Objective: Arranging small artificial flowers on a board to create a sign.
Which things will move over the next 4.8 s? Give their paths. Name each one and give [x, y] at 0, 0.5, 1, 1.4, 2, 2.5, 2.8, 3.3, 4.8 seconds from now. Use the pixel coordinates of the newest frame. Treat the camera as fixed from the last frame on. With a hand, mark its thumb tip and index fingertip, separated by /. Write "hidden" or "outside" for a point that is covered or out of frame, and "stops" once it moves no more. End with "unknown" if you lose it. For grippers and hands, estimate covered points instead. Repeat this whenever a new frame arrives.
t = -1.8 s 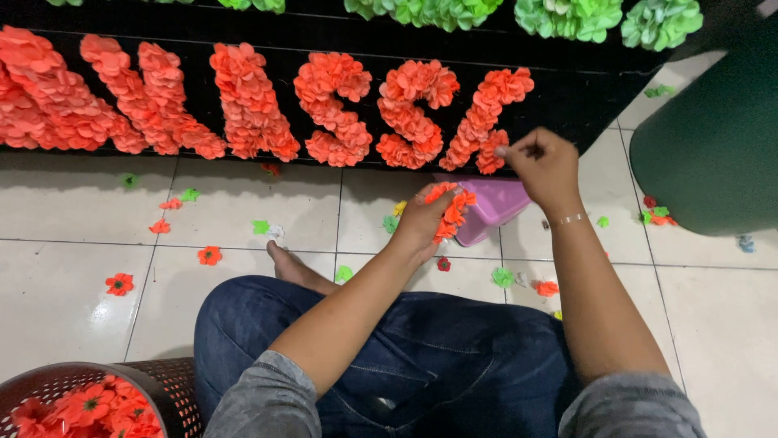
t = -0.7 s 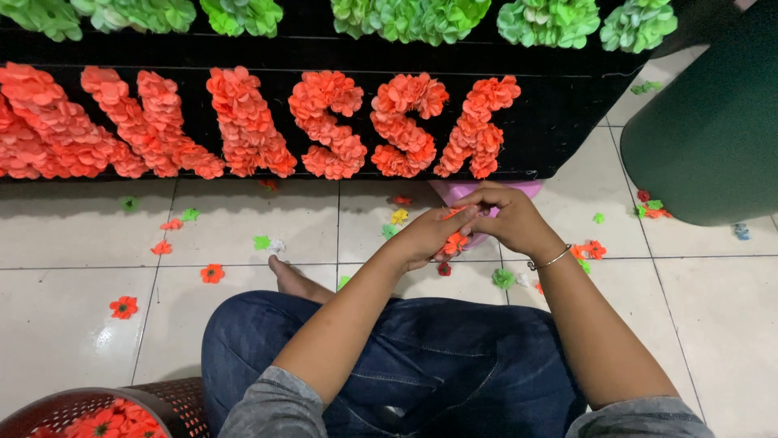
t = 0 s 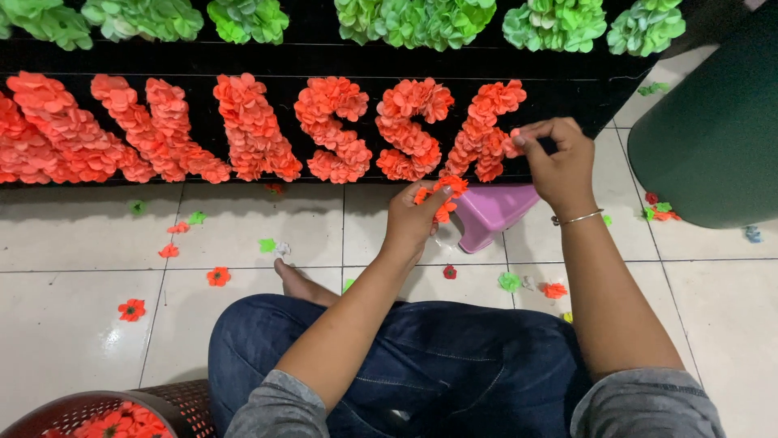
bunch of orange artificial flowers: [445, 197] [449, 214] [446, 200] [423, 193] [435, 201] [436, 215] [441, 217] hidden hidden
orange artificial flower: [512, 144] [493, 135] hidden hidden hidden hidden hidden hidden hidden
orange artificial flower: hidden [469, 193] [496, 121] hidden hidden hidden hidden hidden hidden
orange artificial flower: hidden hidden hidden hidden [451, 196] [497, 173] [484, 167] [489, 171] hidden
left hand: [451, 191]/[448, 189] [467, 199]/[462, 192] [452, 204]/[450, 179] [451, 192]/[444, 190] [449, 202]/[443, 174] [441, 227]/[439, 197] [441, 225]/[446, 195] [464, 243]/[466, 188] outside
right hand: [509, 140]/[517, 144] [475, 192]/[480, 183] [494, 116]/[509, 117] [502, 145]/[508, 149] [454, 195]/[455, 185] [495, 172]/[501, 172] [479, 163]/[485, 159] [511, 185]/[515, 186] [488, 186]/[487, 189]

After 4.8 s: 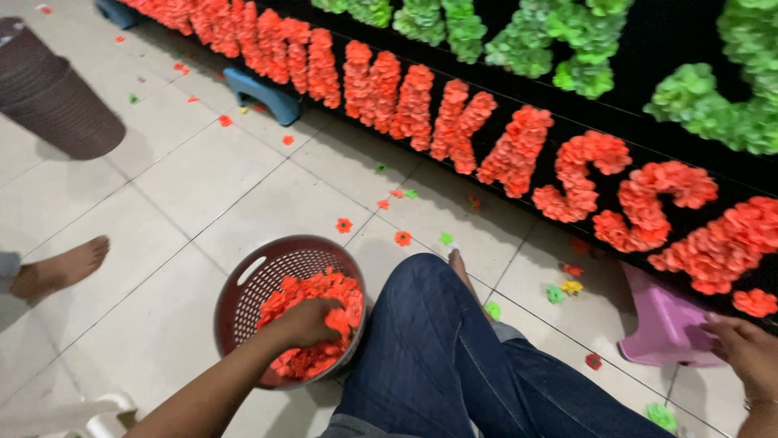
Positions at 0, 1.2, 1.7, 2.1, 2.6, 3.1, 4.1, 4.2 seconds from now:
bunch of orange artificial flowers: hidden hidden [573, 377] [684, 359] [698, 354] [711, 349] [721, 345] [724, 348]
orange artificial flower: hidden hidden [635, 379] outside outside outside stops
orange artificial flower: hidden hidden hidden hidden hidden hidden [757, 319] outside
left hand: [336, 333]/[337, 309] [316, 303]/[325, 302] [613, 401]/[622, 386] [729, 356]/[736, 346] [718, 332]/[754, 317] [756, 316]/[750, 325] [757, 325]/[746, 302] [777, 331]/[769, 303]
right hand: [711, 307]/[706, 311] [678, 321]/[677, 320] [624, 398]/[624, 376] outside outside [765, 333]/[770, 320] outside outside

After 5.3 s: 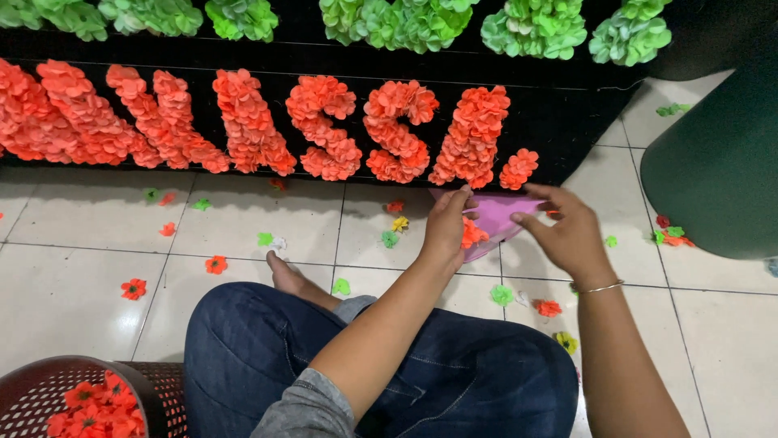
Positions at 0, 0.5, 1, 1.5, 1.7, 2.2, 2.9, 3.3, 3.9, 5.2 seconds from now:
bunch of orange artificial flowers: [472, 232] [512, 213] [488, 230] [502, 208] [506, 201] [517, 182] hidden hidden hidden hidden
orange artificial flower: hidden hidden [503, 232] [551, 172] [534, 159] [531, 148] stops
left hand: [471, 186]/[473, 193] [518, 208]/[509, 200] [495, 236]/[487, 225] [496, 214]/[508, 202] [495, 204]/[514, 176] [524, 195]/[525, 157] [155, 371]/[166, 354] outside/[138, 433] outside [464, 237]/[461, 230]
right hand: [516, 220]/[527, 190] [514, 210]/[516, 202] [505, 235]/[510, 233] [552, 169]/[555, 165] [537, 156]/[538, 151] [524, 186]/[528, 182] [531, 165]/[537, 183] [442, 287]/[444, 278] [449, 295]/[456, 283] [655, 193]/[661, 174]

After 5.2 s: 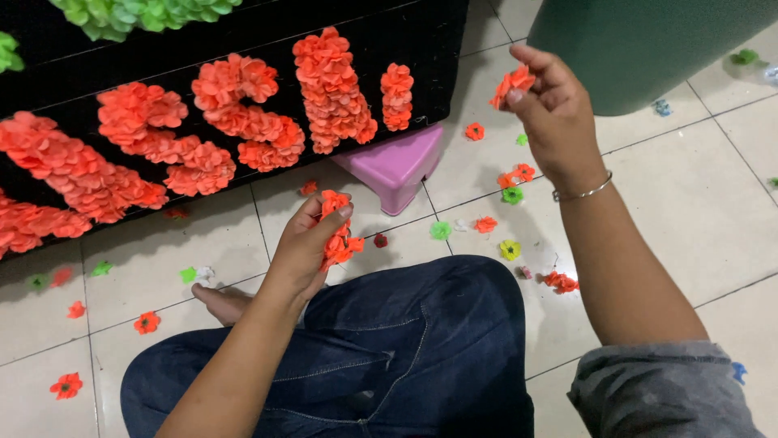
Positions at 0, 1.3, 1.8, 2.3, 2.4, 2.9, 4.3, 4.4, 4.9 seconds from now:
bunch of orange artificial flowers: [338, 231] [386, 146] [399, 160] [378, 129] [384, 138] [372, 121] [373, 90] [373, 81] hidden
orange artificial flower: [512, 85] [388, 66] hidden hidden hidden hidden hidden hidden hidden
orange artificial flower: hidden [391, 114] [390, 66] [386, 56] [386, 56] hidden hidden hidden hidden
orange artificial flower: hidden hidden hidden [421, 51] [408, 45] [385, 44] hidden hidden hidden
left hand: [349, 209]/[346, 202] [392, 127]/[377, 111] [393, 126]/[391, 81] [378, 93]/[378, 97] [374, 98]/[380, 102] [386, 106]/[373, 95] [376, 83]/[359, 43] [385, 77]/[365, 24] [404, 70]/[396, 53]
right hand: [503, 94]/[504, 71] [394, 103]/[398, 100] [385, 64]/[406, 60] [414, 54]/[424, 60] [410, 42]/[419, 48] [389, 95]/[393, 86] [401, 18]/[414, 28] [403, 20]/[427, 35] [453, 14]/[451, 5]

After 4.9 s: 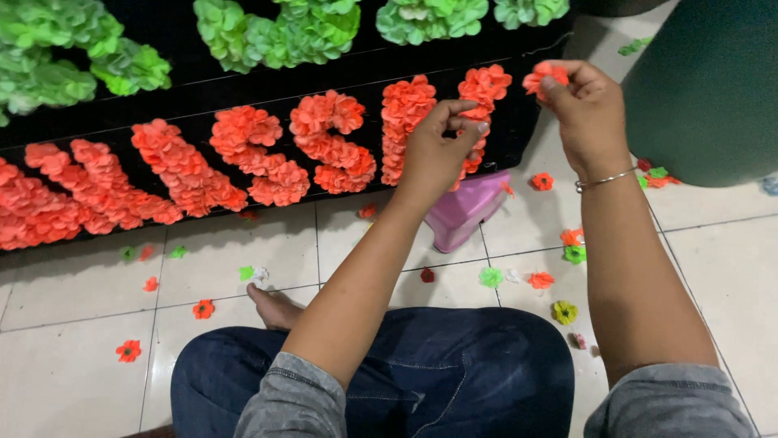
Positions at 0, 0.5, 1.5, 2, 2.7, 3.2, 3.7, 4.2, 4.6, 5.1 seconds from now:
bunch of orange artificial flowers: hidden hidden hidden hidden outside [359, 283] [469, 227] [448, 195] [469, 185] [473, 194]
orange artificial flower: [545, 80] [500, 82] stops
orange artificial flower: hidden hidden hidden hidden hidden [397, 295] [520, 297] stops
orange artificial flower: hidden hidden hidden hidden hidden hidden [495, 212] [516, 136] [496, 135] [495, 134]
left hand: [483, 124]/[478, 107] [487, 124]/[488, 75] unknown
right hand: [541, 77]/[541, 69] [495, 77]/[515, 88] [490, 146]/[494, 148] [418, 300]/[415, 293] [412, 292]/[412, 281] [399, 287]/[383, 275] [485, 221]/[490, 220] [514, 135]/[520, 136] [492, 139]/[505, 134] [501, 150]/[508, 150]

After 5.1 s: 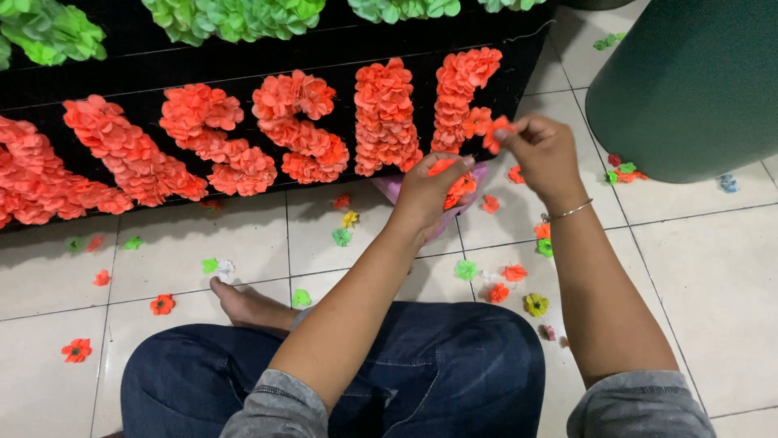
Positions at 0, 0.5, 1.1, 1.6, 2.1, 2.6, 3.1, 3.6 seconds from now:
bunch of orange artificial flowers: [455, 183] [451, 164] [454, 161] [464, 163] [462, 142] [470, 165] [478, 188] [454, 200]
orange artificial flower: [497, 134] [489, 112] [489, 108] [489, 108] hidden hidden hidden hidden
orange artificial flower: hidden hidden hidden [534, 105] [497, 81] stops
left hand: [473, 161]/[465, 156] [464, 157]/[458, 146] [459, 157]/[459, 145] [479, 150]/[475, 143] [470, 138]/[465, 125] [482, 139]/[505, 94] [475, 142]/[484, 135] [443, 203]/[446, 167]
right hand: [486, 137]/[493, 137] [484, 127]/[500, 123] [502, 100]/[507, 100] [531, 106]/[540, 112] [491, 88]/[511, 90] [516, 70]/[519, 75] [485, 184]/[484, 161] [483, 134]/[493, 137]

